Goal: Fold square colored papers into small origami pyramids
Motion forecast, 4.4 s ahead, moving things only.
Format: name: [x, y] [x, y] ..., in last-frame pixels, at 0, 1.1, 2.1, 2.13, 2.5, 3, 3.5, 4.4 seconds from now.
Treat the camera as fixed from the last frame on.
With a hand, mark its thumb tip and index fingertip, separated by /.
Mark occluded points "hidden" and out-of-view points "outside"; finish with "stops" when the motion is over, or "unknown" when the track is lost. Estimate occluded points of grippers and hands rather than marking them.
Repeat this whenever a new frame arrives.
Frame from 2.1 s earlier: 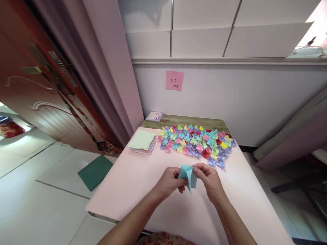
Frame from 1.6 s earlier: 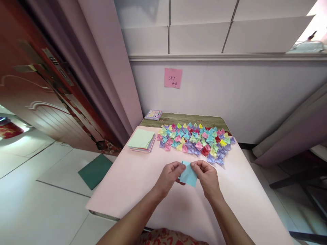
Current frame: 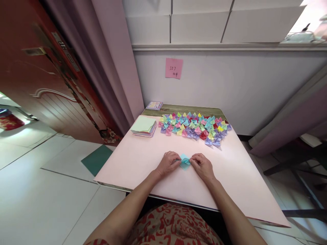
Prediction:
light blue origami paper: [185, 161] [183, 162] [182, 159] [182, 159] [183, 157] [180, 159] [182, 155] [184, 154]
left hand: [181, 163]/[182, 162] [179, 162]/[179, 158] [177, 160]/[177, 158] [177, 160]/[177, 157] [178, 164]/[182, 163] [177, 168]/[182, 162] [182, 154]/[181, 157] [187, 155]/[184, 160]
right hand: [191, 160]/[190, 161] [187, 161]/[190, 159] [188, 160]/[188, 159] [188, 159]/[189, 159] [188, 160]/[187, 156] [183, 159]/[186, 159] [183, 153]/[184, 153] [188, 153]/[187, 154]

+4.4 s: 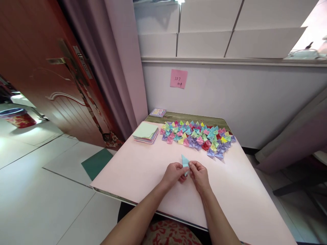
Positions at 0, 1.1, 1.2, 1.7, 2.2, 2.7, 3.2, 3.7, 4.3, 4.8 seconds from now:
light blue origami paper: [185, 164] [193, 166] [193, 165] [189, 167] [185, 167] [182, 165] [184, 164] [185, 167] [185, 169] [185, 173]
left hand: [188, 166]/[184, 170] [192, 163]/[191, 164] [192, 163]/[192, 164] [191, 166]/[190, 166] [183, 166]/[185, 168] [183, 167]/[183, 167] [179, 168]/[184, 169] [181, 168]/[185, 164] [181, 166]/[186, 162] [186, 170]/[183, 160]
right hand: [190, 163]/[189, 165] [196, 162]/[193, 166] [196, 162]/[193, 166] [193, 163]/[191, 165] [191, 167]/[189, 165] [187, 167]/[193, 163] [186, 171]/[187, 165] [190, 170]/[187, 166] [193, 172]/[188, 166] [189, 167]/[188, 168]

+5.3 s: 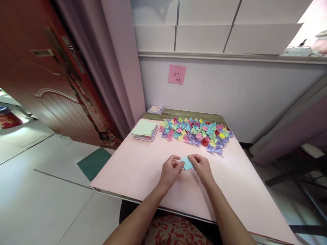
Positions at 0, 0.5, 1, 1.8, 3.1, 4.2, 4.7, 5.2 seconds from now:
light blue origami paper: [187, 163] [185, 164] [185, 165] [184, 164] [185, 163] [193, 136] [190, 139] [183, 147]
left hand: [184, 163]/[182, 162] [180, 166]/[184, 166] [182, 167]/[183, 165] [181, 161]/[181, 162] [184, 160]/[184, 161] [186, 140]/[190, 137] [189, 139]/[191, 133] [181, 151]/[186, 151]
right hand: [189, 157]/[188, 161] [189, 161]/[187, 159] [189, 168]/[188, 166] [189, 162]/[191, 166] [188, 162]/[188, 164] [193, 142]/[197, 131] [195, 142]/[194, 141] [189, 151]/[185, 150]

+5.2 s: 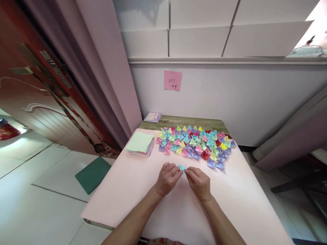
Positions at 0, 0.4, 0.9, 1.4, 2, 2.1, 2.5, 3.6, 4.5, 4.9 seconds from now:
light blue origami paper: [181, 168] [179, 179] [179, 177] [178, 176] [181, 168] [182, 166] [184, 172] [196, 163] [194, 164] [194, 172]
left hand: [180, 173]/[184, 173] [177, 181]/[178, 181] [176, 177]/[177, 177] [174, 177]/[176, 179] [177, 173]/[175, 170] [178, 169]/[175, 166] [185, 167]/[181, 171] [194, 170]/[190, 170] [195, 166]/[195, 169] [194, 170]/[193, 175]
right hand: [188, 173]/[184, 172] [184, 181]/[182, 180] [184, 177]/[184, 179] [182, 178]/[183, 177] [180, 170]/[183, 172] [182, 167]/[184, 169] [186, 168]/[187, 170] [199, 165]/[199, 165] [198, 171]/[199, 170] [197, 170]/[195, 169]

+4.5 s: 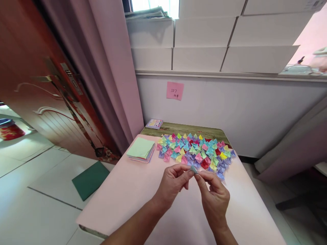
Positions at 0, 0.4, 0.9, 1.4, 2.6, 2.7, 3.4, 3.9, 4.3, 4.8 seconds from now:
light blue origami paper: [194, 170] [193, 178] [191, 176] [194, 177] [190, 182] [190, 182] [189, 189] [178, 188] stops
left hand: [194, 172]/[194, 175] [193, 176]/[192, 180] [197, 181]/[189, 167] [198, 182]/[196, 184] [192, 187]/[192, 187] [191, 188]/[192, 187] [188, 184]/[186, 191] [168, 171]/[166, 182] [175, 184]/[177, 182] [175, 184]/[176, 186]
right hand: [197, 177]/[198, 176] [196, 176]/[194, 176] [193, 181]/[193, 172] [200, 187]/[193, 182] [194, 185]/[191, 187] [193, 185]/[191, 187] [191, 185]/[191, 193] [200, 179]/[198, 190] [184, 186]/[184, 187] [185, 187]/[185, 190]

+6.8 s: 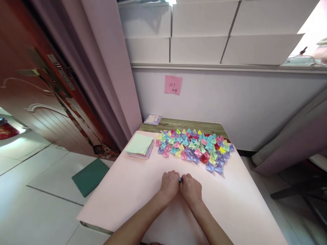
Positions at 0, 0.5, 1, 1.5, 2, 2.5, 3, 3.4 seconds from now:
left hand: [176, 180]/[178, 181] [176, 182]/[179, 181] [179, 177]/[179, 173] [182, 176]/[186, 172] [181, 175]/[183, 176] [179, 175]/[179, 178] [169, 173]/[171, 179] [168, 175]/[171, 179]
right hand: [184, 181]/[183, 183] [184, 182]/[183, 181] [182, 177]/[183, 179] [186, 176]/[186, 175] [186, 177]/[185, 179] [183, 178]/[183, 181] [190, 173]/[189, 176] [185, 178]/[185, 181]

